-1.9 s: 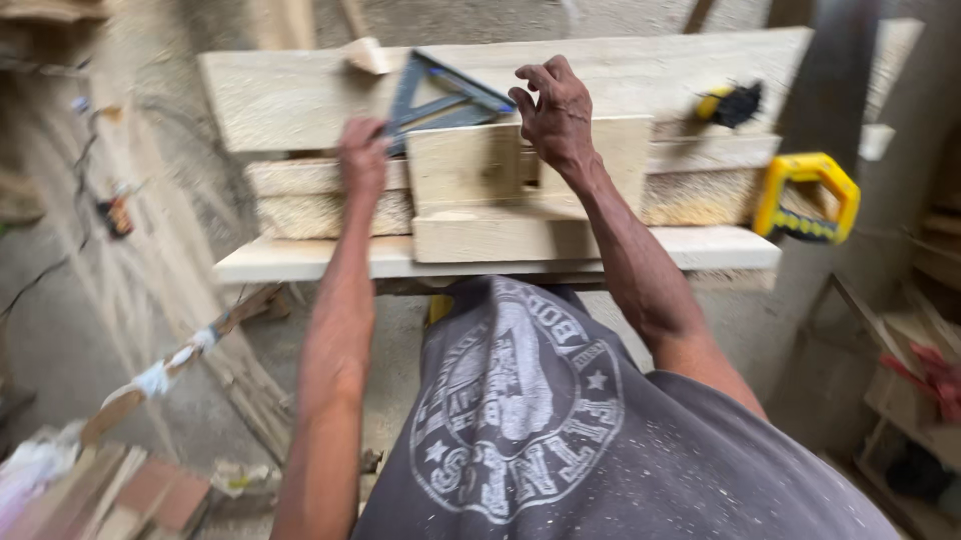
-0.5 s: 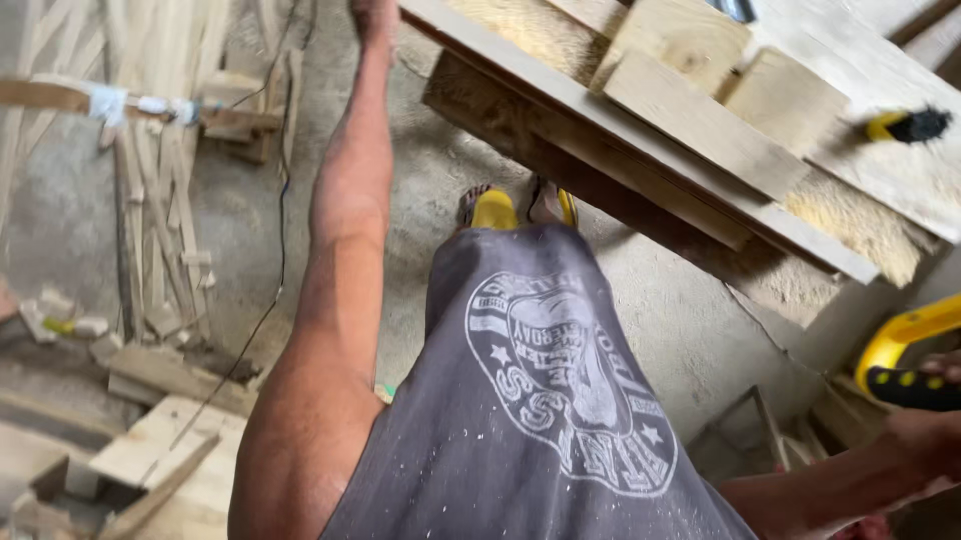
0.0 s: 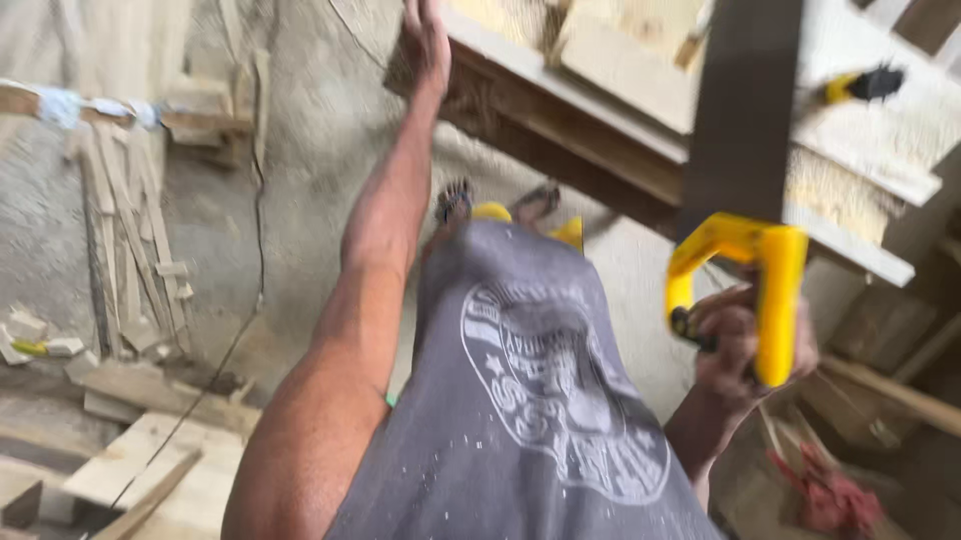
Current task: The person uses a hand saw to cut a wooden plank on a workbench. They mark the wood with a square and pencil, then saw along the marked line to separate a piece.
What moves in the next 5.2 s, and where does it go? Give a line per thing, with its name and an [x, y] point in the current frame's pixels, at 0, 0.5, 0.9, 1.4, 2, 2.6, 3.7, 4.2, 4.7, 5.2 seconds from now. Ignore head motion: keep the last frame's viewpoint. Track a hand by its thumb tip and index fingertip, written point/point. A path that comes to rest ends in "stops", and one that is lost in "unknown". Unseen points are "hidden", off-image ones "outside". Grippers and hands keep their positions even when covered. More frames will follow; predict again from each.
hand saw with yellow handle: [742, 202] [519, 263] [502, 290] [546, 335] [520, 279] [521, 293] [516, 301] [489, 161] [473, 158] [474, 180]
long pale wooden plank: [638, 127] [655, 147] [658, 153] [677, 163] [674, 154] [673, 148] [675, 170] [681, 158] [664, 157] [675, 162]
left hand: [420, 2]/outside [430, 12]/[428, 18] [424, 16]/[425, 15] [421, 3]/[420, 5] outside outside [422, 22]/[422, 11] [408, 30]/[426, 43] [409, 25]/[410, 1] [399, 35]/[415, 37]
right hand: [733, 333]/[706, 314] [544, 344]/[559, 332] [534, 359]/[556, 323] [583, 405]/[593, 367] [554, 344]/[560, 318] [546, 354]/[553, 333] [546, 362]/[552, 349] [509, 218]/[512, 226] [502, 210]/[503, 219] [499, 231]/[502, 235]

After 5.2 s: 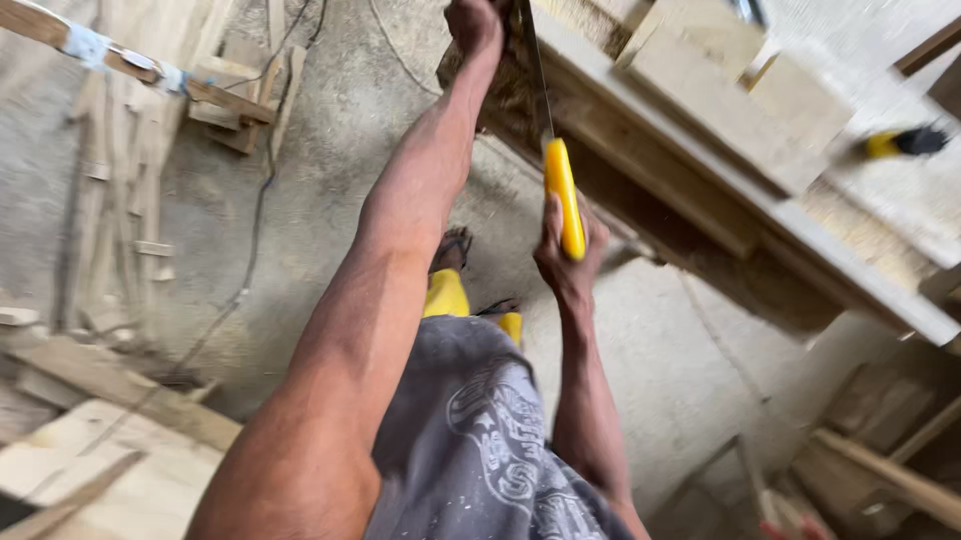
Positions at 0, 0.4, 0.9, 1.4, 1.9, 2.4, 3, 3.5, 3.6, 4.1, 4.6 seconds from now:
hand saw with yellow handle: [550, 132] [557, 202] [573, 292] [559, 229] [550, 72] [544, 99] [550, 137] [570, 294] [557, 198] [570, 316] [560, 238]
long pale wooden plank: [728, 174] [724, 170] [732, 152] [725, 169] [723, 158] [716, 164] [726, 169] [730, 158] [728, 170] [724, 179] [725, 166]
left hand: [458, 11]/[471, 19] outside outside outside outside [468, 1]/[470, 6] outside outside outside [473, 3]/[485, 8] outside
right hand: [552, 207]/[550, 215] [561, 276]/[561, 260] [583, 387]/[580, 394] [562, 312]/[562, 295] [554, 152]/[546, 167] [548, 183]/[545, 190] [550, 214]/[549, 199] [577, 386]/[574, 393] [558, 273]/[562, 254] [581, 409]/[578, 418] [562, 319]/[563, 305]

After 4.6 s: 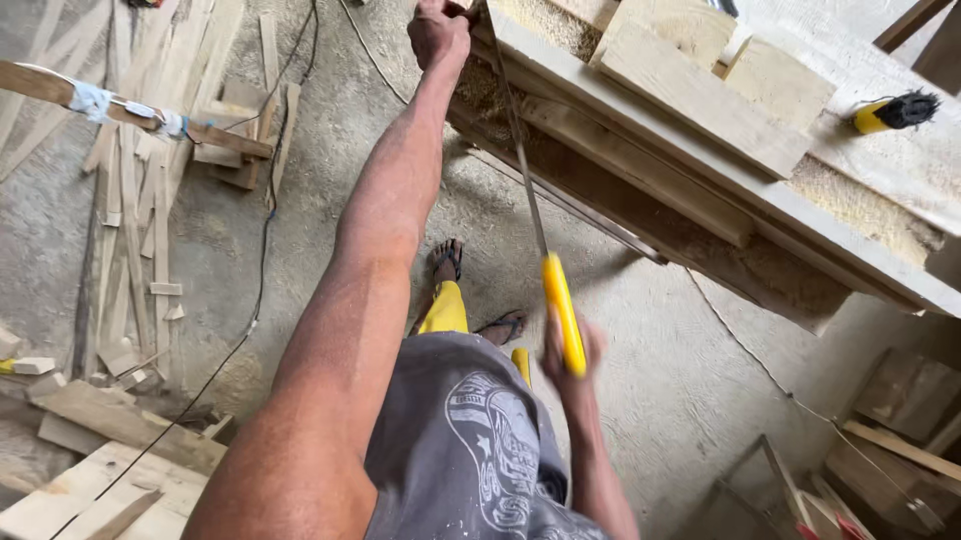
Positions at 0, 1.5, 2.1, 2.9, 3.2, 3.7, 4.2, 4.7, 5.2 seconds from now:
hand saw with yellow handle: [541, 237] [549, 250] [559, 285] [520, 80] [543, 227] [501, 51] [513, 96] [561, 286] [551, 264]
long pale wooden plank: [706, 154] [711, 145] [714, 145] [717, 156] [711, 156] [704, 151] [709, 159] [714, 136] [713, 154]
left hand: [449, 7]/[449, 9] [457, 12]/[454, 5] [449, 3]/[456, 18] [453, 13]/[451, 1] [451, 19]/[455, 11] [429, 9]/[452, 17] [437, 16]/[449, 29] [460, 18]/[463, 17] [460, 26]/[462, 26]
right hand: [551, 318]/[550, 304] [559, 329]/[558, 323] [571, 374]/[573, 387] [525, 155]/[527, 150] [552, 304]/[551, 293] [512, 128]/[513, 144] [518, 168]/[523, 179] [571, 364]/[571, 372] [565, 341]/[565, 333]

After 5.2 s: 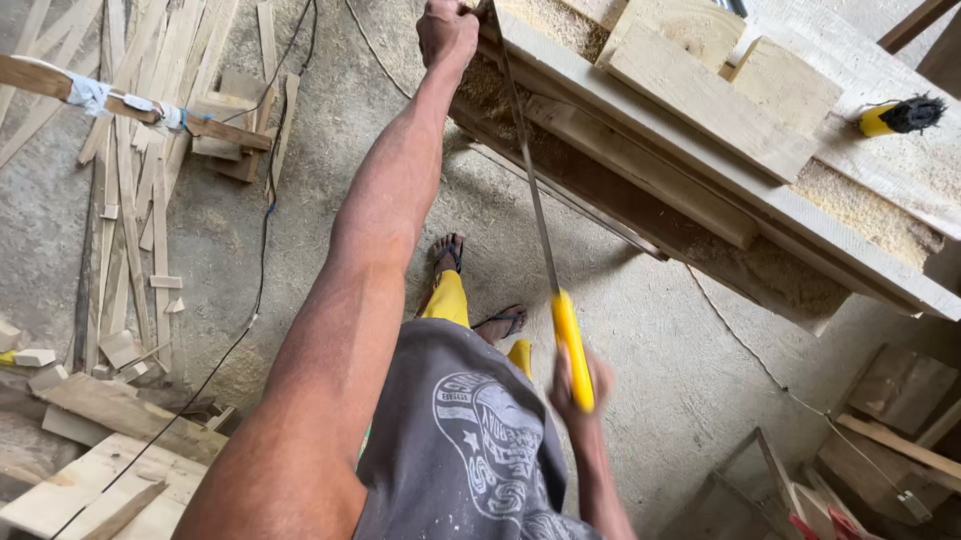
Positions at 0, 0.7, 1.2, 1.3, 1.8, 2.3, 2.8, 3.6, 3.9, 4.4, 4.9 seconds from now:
hand saw with yellow handle: [551, 270] [559, 305] [522, 119] [545, 253] [514, 55] [512, 70] [548, 267] [511, 60] [545, 241] [512, 48] [522, 83]
left hand: [461, 26]/[463, 26] [461, 28]/[465, 27] [450, 11]/[457, 20] [461, 26]/[462, 17] [440, 6]/[459, 26] [445, 20]/[454, 24] [466, 27]/[469, 35] [444, 32]/[456, 42] [458, 24]/[459, 15] [458, 33]/[462, 26] [454, 19]/[460, 21]
right hand: [564, 346]/[564, 338] [574, 393]/[571, 385] [521, 197]/[525, 194] [557, 337]/[560, 335] [519, 139]/[516, 131] [517, 153]/[524, 150] [557, 354]/[557, 346] [516, 146]/[522, 144] [554, 321]/[554, 313] [514, 137]/[527, 133] [517, 165]/[520, 150]

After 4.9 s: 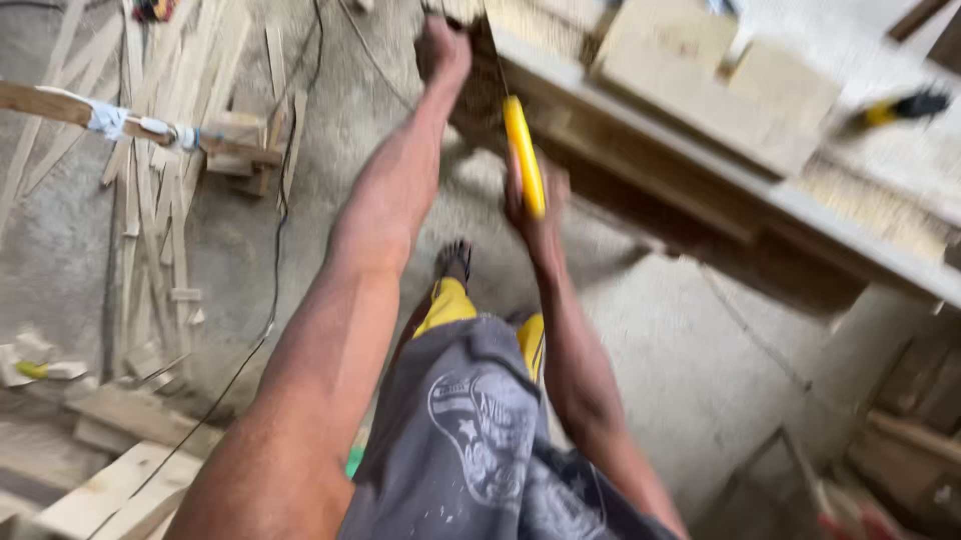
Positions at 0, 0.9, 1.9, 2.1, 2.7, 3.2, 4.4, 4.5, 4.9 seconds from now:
hand saw with yellow handle: [509, 96] [526, 176] [528, 183] [501, 59] [490, 42] [525, 206] [565, 290] [547, 236] [550, 256]
long pale wooden plank: [715, 159] [710, 152] [724, 152] [713, 146] [712, 151] [715, 182] [725, 145] [724, 147] [716, 152]
left hand: [445, 37]/[451, 38] [447, 34]/[451, 41] [454, 41]/[457, 44] [449, 39]/[451, 40] [458, 35]/[455, 39] [456, 48]/[455, 54] [462, 28]/[466, 36] [459, 32]/[464, 32] [459, 42]/[464, 41]
right hand: [510, 176]/[512, 161] [534, 252]/[536, 248] [537, 260]/[541, 275] [511, 127]/[514, 151] [505, 115]/[508, 118] [535, 263]/[532, 249] [578, 371]/[574, 360] [556, 303]/[554, 288] [561, 334]/[563, 323]

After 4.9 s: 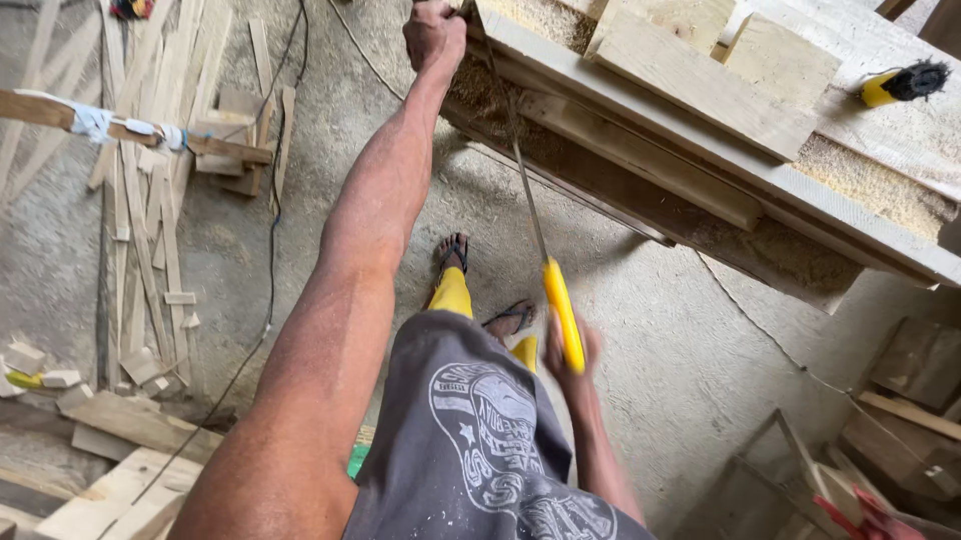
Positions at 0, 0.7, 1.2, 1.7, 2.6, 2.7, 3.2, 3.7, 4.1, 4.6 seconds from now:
hand saw with yellow handle: [542, 243] [545, 284] [511, 100] [496, 60] [542, 238] [560, 304] [524, 154] [492, 54] [565, 288] [542, 236]
long pale wooden plank: [706, 138] [703, 140] [703, 135] [694, 137] [703, 138] [699, 145] [704, 134] [701, 146] [712, 116] [707, 139]
left hand: [448, 26]/[452, 24] [452, 10]/[451, 31] [443, 17]/[443, 14] [437, 30]/[436, 34] [436, 13]/[441, 19] [439, 35]/[445, 39] [445, 23]/[445, 3] [453, 23]/[448, 32] [460, 10]/[454, 17] [458, 7]/[451, 15]
right hand: [553, 321]/[555, 310] [561, 358]/[562, 355] [520, 179]/[516, 178] [506, 133]/[515, 130] [555, 309]/[555, 309] [576, 388]/[578, 394] [528, 230]/[533, 219] [507, 110]/[508, 124] [574, 356]/[574, 363] [551, 295]/[552, 301]

